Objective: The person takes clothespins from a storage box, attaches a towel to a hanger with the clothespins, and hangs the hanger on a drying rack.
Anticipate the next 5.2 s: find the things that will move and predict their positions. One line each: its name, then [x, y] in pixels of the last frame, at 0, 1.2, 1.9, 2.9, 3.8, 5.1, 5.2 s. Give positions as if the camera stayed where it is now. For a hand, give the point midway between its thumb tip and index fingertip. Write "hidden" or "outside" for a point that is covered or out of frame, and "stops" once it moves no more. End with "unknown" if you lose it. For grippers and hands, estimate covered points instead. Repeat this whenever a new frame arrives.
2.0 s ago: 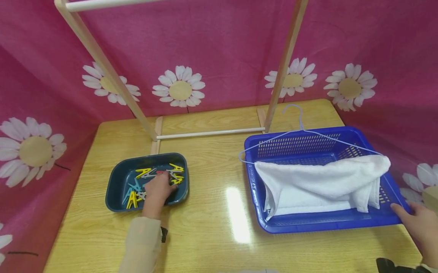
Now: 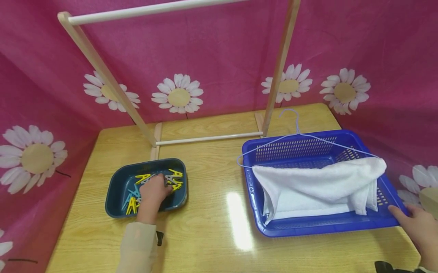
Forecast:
light blue clothespin: hidden [168, 172] [170, 173] [178, 166] [181, 164] [179, 167] [178, 167]
left hand: [173, 182] [175, 170] [179, 170] [186, 165] [189, 163] [186, 167] [186, 167]
right hand: [393, 202] [392, 203] [392, 204] [388, 177] [341, 143] [323, 142] [323, 142]

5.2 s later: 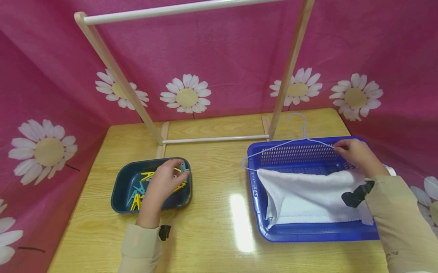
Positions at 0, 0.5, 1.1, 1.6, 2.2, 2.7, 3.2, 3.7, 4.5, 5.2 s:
light blue wire hanger: [305, 139] [312, 138] [324, 138] [324, 134] [327, 128] [333, 126] [328, 125] [333, 126] [337, 123] [355, 114]
white towel: [320, 196] [321, 197] [323, 197] [324, 193] [326, 181] [325, 172] [328, 174] [327, 173] [327, 171] [332, 168]
light blue clothespin: [183, 167] [184, 167] [184, 168] [187, 167] [190, 167] [190, 167] [193, 166] [196, 163] [201, 161] [203, 160]
left hand: [191, 166] [192, 167] [192, 168] [194, 167] [197, 166] [197, 167] [200, 165] [203, 162] [208, 160] [210, 159]
right hand: [331, 148] [338, 152] [349, 155] [354, 150] [361, 141] [366, 137] [366, 138] [371, 136] [377, 133] [394, 125]

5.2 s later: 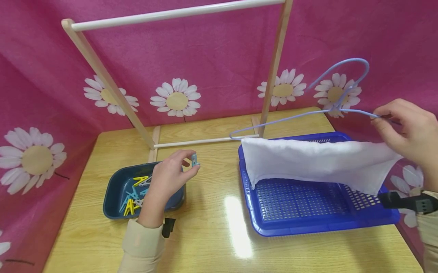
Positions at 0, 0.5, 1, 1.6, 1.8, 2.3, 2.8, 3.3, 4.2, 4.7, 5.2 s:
light blue wire hanger: [335, 110] [345, 102] [346, 99] [339, 98] [340, 96] [339, 97] [336, 98] [334, 101] [333, 104] [336, 104] [332, 106]
white towel: [318, 162] [317, 159] [316, 162] [312, 160] [312, 161] [312, 161] [311, 161] stops
light blue clothespin: [194, 160] [197, 158] [200, 156] [204, 154] [208, 153] [216, 152] [222, 149] [226, 146] [231, 145] [229, 143] [226, 142]
left hand: [201, 159] [203, 158] [206, 155] [210, 154] [212, 154] [221, 151] [226, 148] [230, 145] [234, 143] [232, 142] [229, 142]
right hand: [368, 117] [378, 110] [377, 108] [373, 105] [374, 104] [373, 104] [373, 106] [370, 107] [370, 109] stops

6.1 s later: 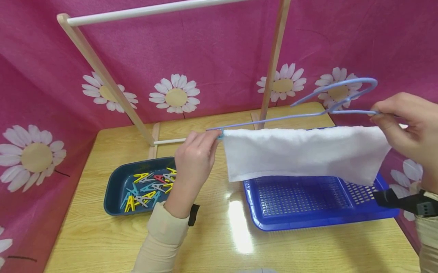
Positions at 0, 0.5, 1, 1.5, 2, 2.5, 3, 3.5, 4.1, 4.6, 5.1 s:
light blue wire hanger: [328, 112] [328, 116] [332, 109] [335, 104] [334, 97] [330, 95] [326, 95] stops
white towel: [305, 153] [303, 152] [304, 159] [305, 165] [303, 158] [301, 158] [296, 157] stops
left hand: [223, 135] [219, 135] [220, 132] [220, 136] [214, 142] [188, 141] [164, 155] [158, 169] [167, 184] [171, 186] [171, 184]

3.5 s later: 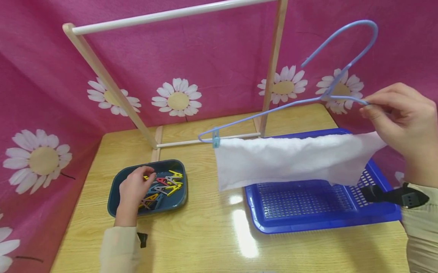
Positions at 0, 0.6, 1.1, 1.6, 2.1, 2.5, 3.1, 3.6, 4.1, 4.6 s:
light blue wire hanger: [325, 97] [323, 99] [325, 99] [324, 100] [319, 97] [299, 94] [274, 98] [270, 101] [266, 101] [261, 99]
white towel: [295, 159] [293, 158] [295, 160] [294, 159] [289, 159] [277, 155] [257, 156] [253, 157] stops
light blue clothespin: [216, 139] [214, 140] [216, 141] [215, 141] [210, 139] [200, 137] [185, 139] [182, 141] stops
gray clothespin: [160, 189] hidden hidden hidden hidden hidden hidden hidden [158, 178] [148, 166]
left hand: [160, 171] [169, 186] [173, 188] [174, 187] [173, 187] [174, 187] [173, 186] [173, 185] [167, 178] [160, 163]
right hand: [360, 104] [357, 104] [360, 104] [358, 103] [352, 101] [336, 100] [312, 104] [306, 105] [302, 106] [298, 104]

